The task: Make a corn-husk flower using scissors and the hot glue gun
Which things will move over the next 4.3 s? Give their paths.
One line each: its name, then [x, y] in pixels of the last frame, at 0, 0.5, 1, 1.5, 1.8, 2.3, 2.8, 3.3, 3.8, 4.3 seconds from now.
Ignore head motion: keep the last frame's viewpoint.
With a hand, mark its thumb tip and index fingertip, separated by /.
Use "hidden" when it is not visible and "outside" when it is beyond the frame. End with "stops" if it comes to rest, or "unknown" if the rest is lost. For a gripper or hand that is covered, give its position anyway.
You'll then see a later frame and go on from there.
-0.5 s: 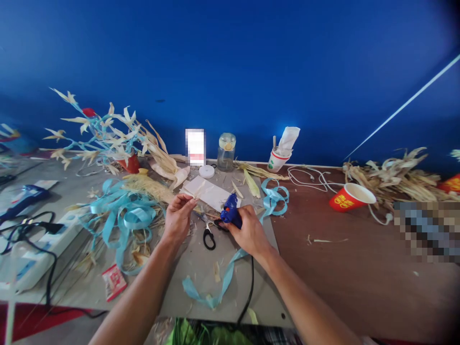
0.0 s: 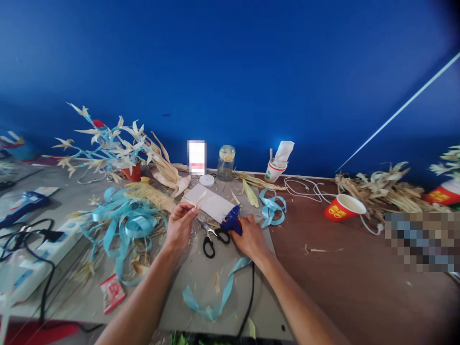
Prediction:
blue hot glue gun: [232, 221] [222, 222] stops
right hand: [231, 231]/[237, 224] [238, 218]/[229, 216] [202, 204]/[206, 210] [209, 200]/[212, 208] [214, 203]/[215, 212] [205, 207]/[207, 215] [208, 205]/[207, 203] [209, 206]/[212, 208] [212, 207]/[212, 211] [215, 209]/[216, 215]

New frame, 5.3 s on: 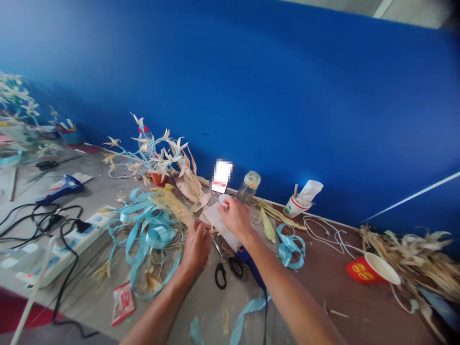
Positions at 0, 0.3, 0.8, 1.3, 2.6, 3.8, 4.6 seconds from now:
left hand: [208, 231]/[212, 231] [207, 229]/[211, 229] [215, 233]/[216, 231] [214, 234]/[212, 223] [212, 234]/[217, 233] [200, 226]/[204, 223] [214, 230]/[216, 236]
right hand: [219, 206]/[223, 203] [236, 209]/[228, 204] [226, 222]/[227, 214] [226, 219]/[231, 208] [246, 200]/[249, 192] [227, 231]/[221, 226] [231, 226]/[229, 228]

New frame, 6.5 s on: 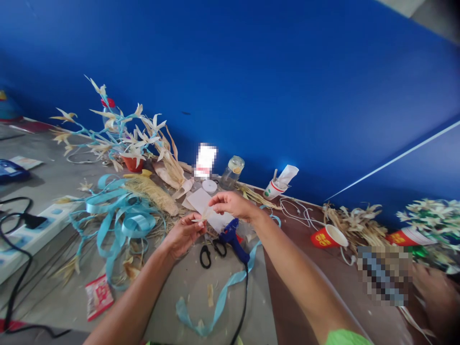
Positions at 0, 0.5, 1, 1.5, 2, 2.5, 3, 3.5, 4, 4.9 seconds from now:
small corn-husk petal: [208, 211] [211, 208] [215, 208] [216, 207] [216, 212] [211, 205] [207, 201] [210, 203] [209, 205] [207, 204]
left hand: [204, 224]/[202, 221] [203, 221]/[200, 221] [206, 223]/[204, 219] [209, 226]/[210, 222] [210, 227]/[209, 227] [208, 222]/[205, 220] [206, 218]/[201, 215] [206, 221]/[204, 220] [206, 222]/[203, 221] [203, 220]/[199, 218]
right hand: [214, 210]/[209, 207] [222, 197]/[218, 200] [210, 212]/[211, 221] [212, 212]/[217, 222] [217, 208]/[220, 214] [221, 214]/[223, 219] [221, 211]/[223, 226] [211, 210]/[209, 216] [211, 210]/[210, 216] [203, 237]/[195, 233]

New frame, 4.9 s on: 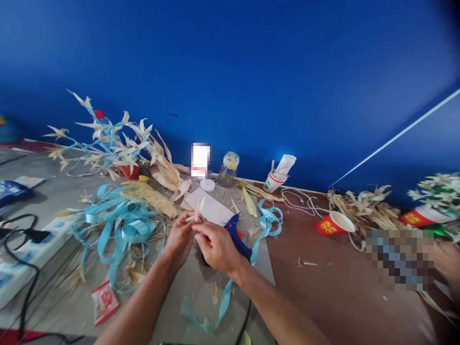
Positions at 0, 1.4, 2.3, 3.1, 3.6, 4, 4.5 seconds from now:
blue hot glue gun: [234, 231] [234, 231] [234, 231] [231, 230] [232, 228] [229, 228] [226, 225]
right hand: [200, 236]/[192, 233] [204, 205]/[200, 200] [202, 195]/[205, 189] [236, 246]/[238, 227] [235, 241]/[235, 228] [235, 235]/[235, 225] [210, 192]/[209, 188]

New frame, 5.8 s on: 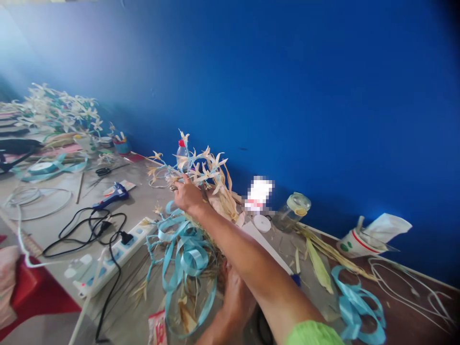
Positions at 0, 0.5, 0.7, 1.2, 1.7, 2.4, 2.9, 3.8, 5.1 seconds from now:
blue hot glue gun: [295, 281] [295, 281] [295, 281] [295, 281] [295, 281] [302, 291] [306, 271] [277, 256] [276, 257]
translucent glue stick: hidden hidden hidden [213, 218] [348, 340] hidden hidden [365, 296] outside
potted corn-husk flowers with blue stems: [188, 170] [193, 172] [196, 174] [203, 173] stops
right hand: [176, 192]/[175, 187] [173, 195]/[176, 182] [171, 194]/[176, 179] [219, 191]/[210, 188] [358, 290]/[351, 267] [311, 323]/[314, 316] [311, 304]/[315, 300] [411, 306]/[414, 297] outside

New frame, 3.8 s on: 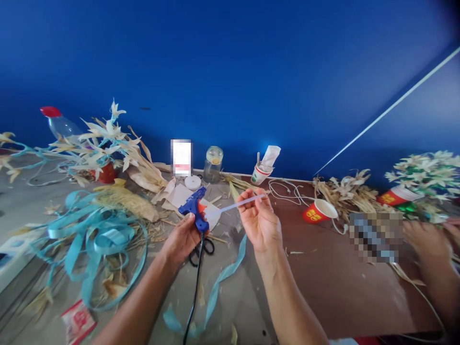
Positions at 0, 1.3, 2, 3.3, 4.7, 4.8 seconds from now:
blue hot glue gun: [194, 206] [196, 207] [195, 206] [196, 207] [223, 206] [223, 205]
translucent glue stick: [237, 204] [202, 240] [195, 254] [215, 255] [251, 248] [252, 247]
left hand: [197, 214]/[200, 213] [201, 220]/[193, 217] [198, 220]/[190, 216] [197, 225]/[190, 218] [185, 221]/[183, 226] [186, 221]/[183, 225]
right hand: [256, 198]/[259, 192] [217, 271]/[201, 274] [195, 262]/[190, 262] [204, 234]/[207, 211] [217, 216]/[217, 210] [217, 216]/[217, 210]

